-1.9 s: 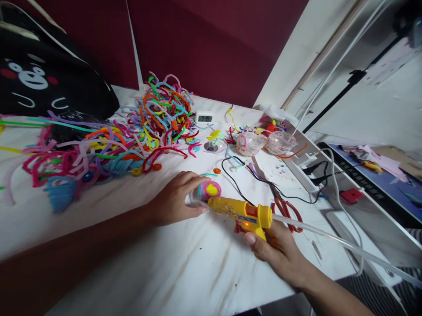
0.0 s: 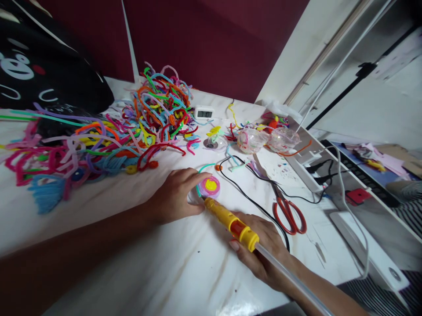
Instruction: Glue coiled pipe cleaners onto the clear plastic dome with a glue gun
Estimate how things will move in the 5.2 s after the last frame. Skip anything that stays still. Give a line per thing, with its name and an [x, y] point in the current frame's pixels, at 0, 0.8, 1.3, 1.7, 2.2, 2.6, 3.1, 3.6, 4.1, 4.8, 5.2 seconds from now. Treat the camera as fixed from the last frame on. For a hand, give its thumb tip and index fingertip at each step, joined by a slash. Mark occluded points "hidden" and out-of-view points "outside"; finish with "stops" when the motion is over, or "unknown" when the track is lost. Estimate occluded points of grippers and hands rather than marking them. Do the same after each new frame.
yellow hot glue gun: [231, 225] [234, 226] [230, 226] [232, 228] [238, 227] [244, 221] [254, 210] [259, 206] [246, 209] stops
left hand: [202, 203]/[211, 178] [203, 202]/[211, 178] [203, 204]/[210, 179] [204, 205]/[210, 179] [200, 211]/[210, 175] [199, 194]/[210, 177] stops
right hand: [238, 242]/[232, 220] [239, 246]/[235, 220] [235, 246]/[230, 220] [237, 248]/[232, 223] [242, 247]/[235, 227] [248, 243]/[241, 234] [254, 231]/[246, 224] [259, 213]/[256, 226] [221, 207]/[222, 205] [208, 197]/[208, 189] [207, 197]/[207, 190]

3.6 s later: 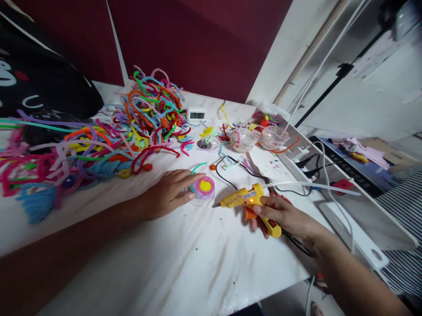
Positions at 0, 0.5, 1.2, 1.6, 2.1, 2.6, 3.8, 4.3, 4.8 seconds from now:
yellow hot glue gun: [250, 200] [237, 203] stops
right hand: [252, 207]/[250, 220] [216, 204]/[217, 203] [202, 196]/[202, 189] [202, 196]/[201, 190] [204, 195]/[201, 190] [203, 195]/[204, 188] [202, 195]/[203, 184] [213, 181]/[202, 173] [214, 183]/[200, 177]

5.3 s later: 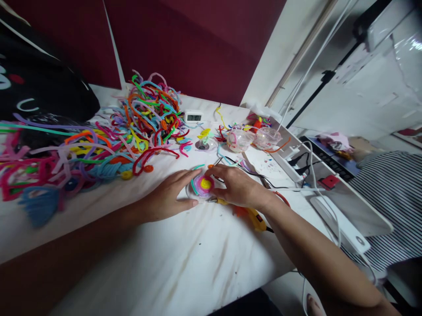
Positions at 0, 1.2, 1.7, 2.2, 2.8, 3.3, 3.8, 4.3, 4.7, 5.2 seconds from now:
yellow hot glue gun: [244, 206] [253, 197] [270, 210] [230, 219] [225, 220] [224, 221] stops
left hand: [196, 199]/[202, 171] [196, 190]/[208, 179] stops
right hand: [213, 190]/[204, 178] [259, 217]/[255, 211] [254, 225]/[256, 220] [233, 230]/[229, 214] [228, 229]/[224, 213] [228, 227]/[221, 213] [229, 229]/[223, 216] stops

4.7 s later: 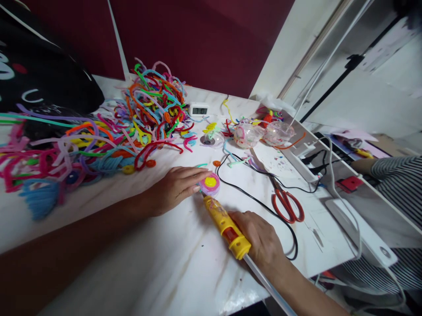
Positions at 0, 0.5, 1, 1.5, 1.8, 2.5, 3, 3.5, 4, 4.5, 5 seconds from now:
yellow hot glue gun: [227, 226] [228, 227] [226, 225] [230, 228] [240, 219] [245, 208] [208, 207] stops
right hand: [232, 231]/[227, 218] [234, 234]/[227, 219] [231, 230]/[226, 217] [234, 232]/[228, 219] [238, 231]/[238, 216] [246, 219]/[247, 212] [213, 196]/[217, 188] [207, 192]/[214, 185] [208, 190]/[212, 186] stops

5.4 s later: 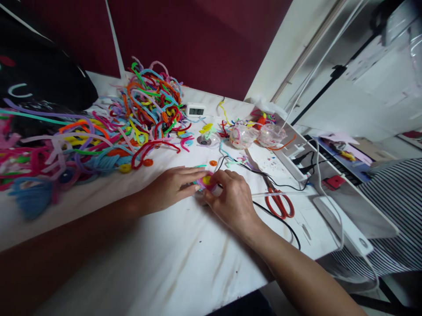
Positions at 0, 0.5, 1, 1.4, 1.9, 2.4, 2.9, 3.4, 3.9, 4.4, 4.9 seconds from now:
right hand: [208, 191]/[210, 185] [208, 190]/[211, 184] [208, 188]/[210, 181] [208, 189]/[212, 182] [208, 189]/[211, 181] [207, 190]/[212, 182] [207, 190]/[212, 182] [208, 189]/[210, 181] [208, 190]/[212, 182] [208, 190]/[212, 181] [234, 195]/[234, 186]

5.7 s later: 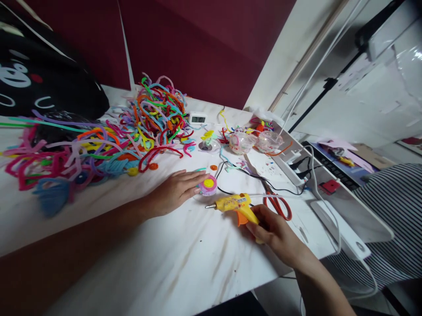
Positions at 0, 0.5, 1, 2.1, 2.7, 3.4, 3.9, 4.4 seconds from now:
yellow hot glue gun: [239, 207] [257, 216] [235, 217] [227, 218] stops
right hand: [246, 222]/[246, 220] [245, 229]/[250, 221] [231, 228]/[235, 217] [227, 226]/[228, 215] [232, 223]/[227, 214] [235, 218]/[227, 206] [235, 217]/[227, 210] [233, 219]/[228, 213]

